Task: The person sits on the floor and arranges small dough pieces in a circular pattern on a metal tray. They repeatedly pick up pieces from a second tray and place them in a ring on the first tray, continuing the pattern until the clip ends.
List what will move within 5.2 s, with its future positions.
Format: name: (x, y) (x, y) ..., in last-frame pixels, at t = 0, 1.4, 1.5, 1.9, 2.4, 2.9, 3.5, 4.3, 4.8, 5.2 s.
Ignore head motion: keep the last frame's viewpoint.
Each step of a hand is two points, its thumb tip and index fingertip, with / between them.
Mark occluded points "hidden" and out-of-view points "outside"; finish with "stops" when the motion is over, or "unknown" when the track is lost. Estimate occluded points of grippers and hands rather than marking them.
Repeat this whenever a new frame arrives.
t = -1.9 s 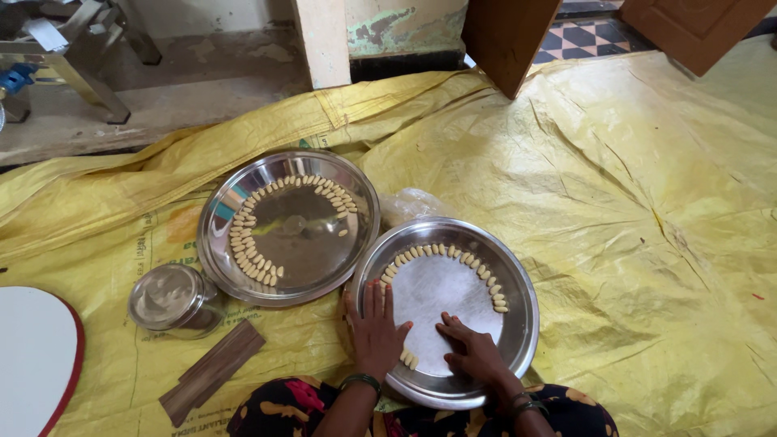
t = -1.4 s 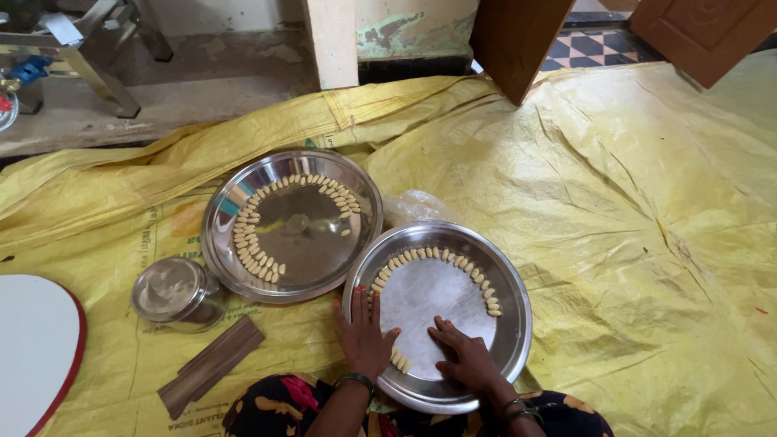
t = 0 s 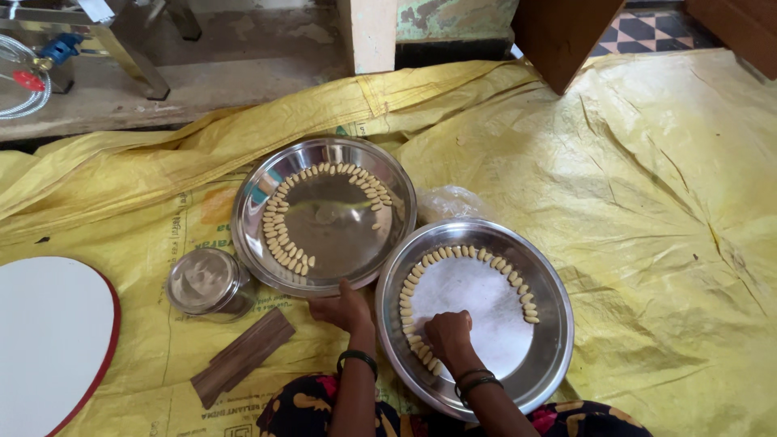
steel plate with round centre sticker: (324, 215) (346, 213) (356, 220) (366, 225) (363, 222) (371, 221) (377, 219) (377, 215) stops
deep round steel tray: (474, 319) (474, 319) (474, 319) (474, 319) (474, 319) (474, 319) (474, 319) (470, 317) (464, 299) (461, 299)
small dough piece: (375, 226) (375, 226) (375, 226) (375, 226) (399, 255) (455, 311) (442, 367) (430, 345) stops
left hand: (344, 282)/(307, 299) (351, 282)/(347, 283) (352, 296)/(345, 291) (363, 300)/(358, 297) (365, 298)/(355, 293) (371, 293)/(363, 291) (375, 290)/(369, 286) stops
right hand: (439, 344)/(441, 344) (448, 337)/(453, 333) (464, 315)/(463, 304) (430, 264)/(430, 253) (412, 263)/(415, 258) (462, 316)/(455, 306) (449, 369)/(444, 363) (544, 315)/(556, 323) (533, 293)/(554, 301) (470, 248)/(467, 241)

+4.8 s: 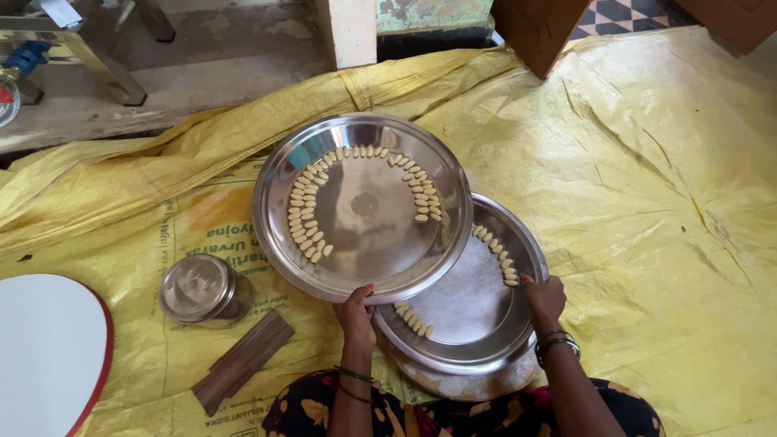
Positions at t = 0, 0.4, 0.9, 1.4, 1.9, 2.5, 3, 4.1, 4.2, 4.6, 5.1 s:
steel plate with round centre sticker: (363, 208) (366, 205) (377, 204) (370, 205) (370, 205) (371, 204) stops
small dough piece: hidden (423, 219) (429, 217) (472, 255) (433, 339) stops
small dough piece: hidden hidden hidden hidden hidden hidden (443, 226) (458, 254) (470, 272) (439, 337) (436, 338)
right hand: (524, 276)/(545, 281) (460, 237)/(456, 230) (428, 229)/(428, 225) (477, 263)/(476, 254) (440, 338)/(435, 335) (437, 333)/(432, 322) (455, 236)/(449, 232) (462, 261)/(458, 252) (473, 277)/(469, 270) (444, 337)/(443, 336) (450, 316)/(452, 315)

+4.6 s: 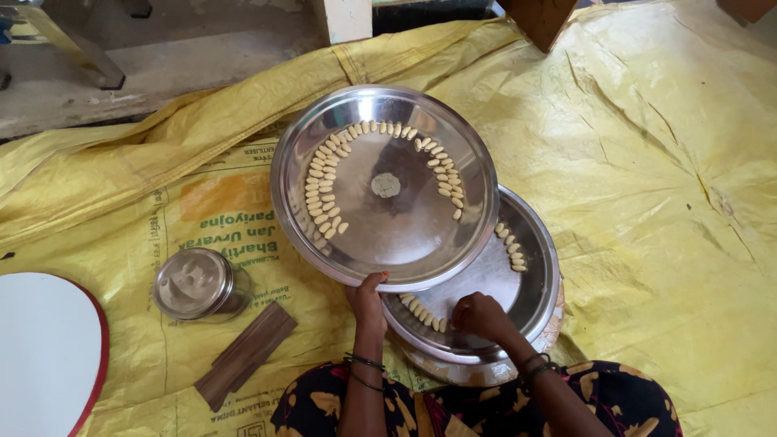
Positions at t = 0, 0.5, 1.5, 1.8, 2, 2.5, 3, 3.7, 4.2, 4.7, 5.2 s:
small dough piece: (456, 214) (456, 214) (455, 231) (477, 236) (501, 266) (457, 325) stops
right hand: (457, 324)/(456, 322) (462, 303)/(464, 301) (455, 233)/(454, 228) (477, 240)/(474, 229) (499, 273)/(494, 261) (460, 323)/(460, 316) (453, 330)/(454, 318) (459, 325)/(461, 319) (485, 226)/(482, 218) (460, 210)/(463, 206) (457, 211)/(458, 205)

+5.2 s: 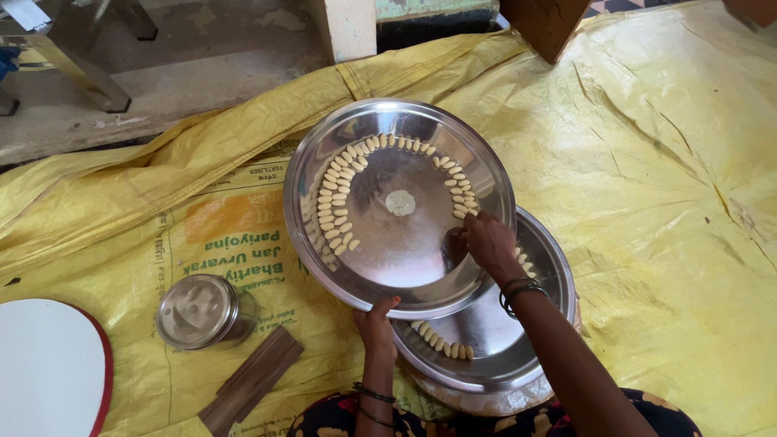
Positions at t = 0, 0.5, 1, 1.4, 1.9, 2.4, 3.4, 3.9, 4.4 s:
small dough piece: (469, 222) (479, 240) (486, 349) (479, 355) (476, 352) (481, 353) (481, 353) (481, 353) hidden
small dough piece: hidden hidden hidden hidden hidden hidden (484, 231) (502, 338) (492, 355)
right hand: (466, 232)/(467, 226) (472, 244)/(473, 234) (488, 344)/(488, 337) (483, 341)/(479, 342) (474, 354)/(470, 349) (515, 251)/(513, 244) (479, 237)/(479, 226) (502, 340)/(504, 335) (492, 350)/(490, 347)

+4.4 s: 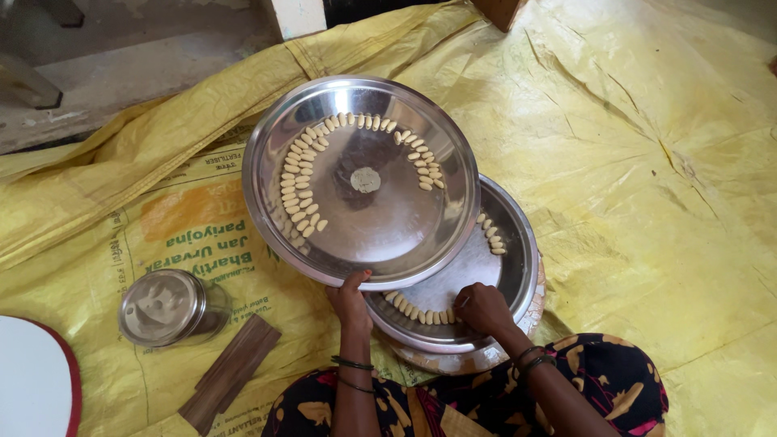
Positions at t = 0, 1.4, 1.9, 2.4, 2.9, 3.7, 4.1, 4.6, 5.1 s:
small dough piece: hidden (445, 203) (487, 272) (465, 313) stops
small dough piece: hidden hidden hidden hidden (325, 223) (325, 221) (322, 231) (403, 227) (480, 297)
right hand: (459, 311)/(457, 308) (449, 206)/(447, 195) (490, 273)/(481, 265) (468, 302)/(462, 303) (469, 278)/(469, 278) (319, 229)/(323, 217) (324, 242)/(323, 235) (408, 229)/(401, 221) (484, 302)/(478, 297)

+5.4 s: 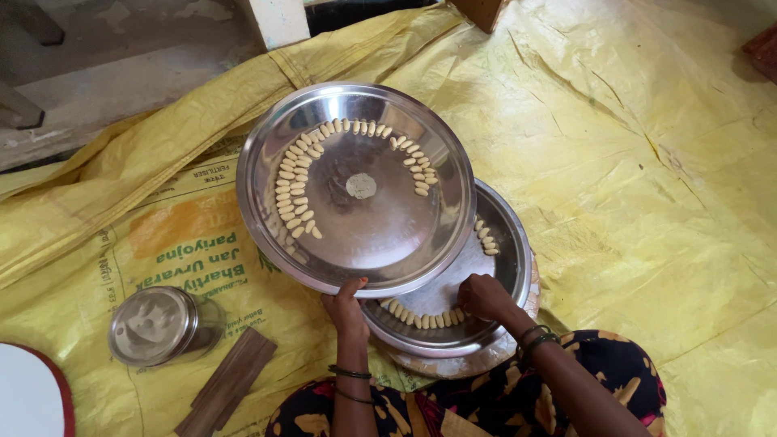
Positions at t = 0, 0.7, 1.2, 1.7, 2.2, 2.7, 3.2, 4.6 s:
small dough piece: hidden hidden (293, 231) (302, 231) (431, 234) (472, 310) (471, 313) hidden
right hand: (466, 306)/(464, 305) (438, 271)/(439, 271) (300, 245)/(288, 229) (308, 247)/(313, 240) (436, 235)/(434, 225) (468, 301)/(471, 297) (473, 302)/(469, 304) (294, 229)/(279, 196)

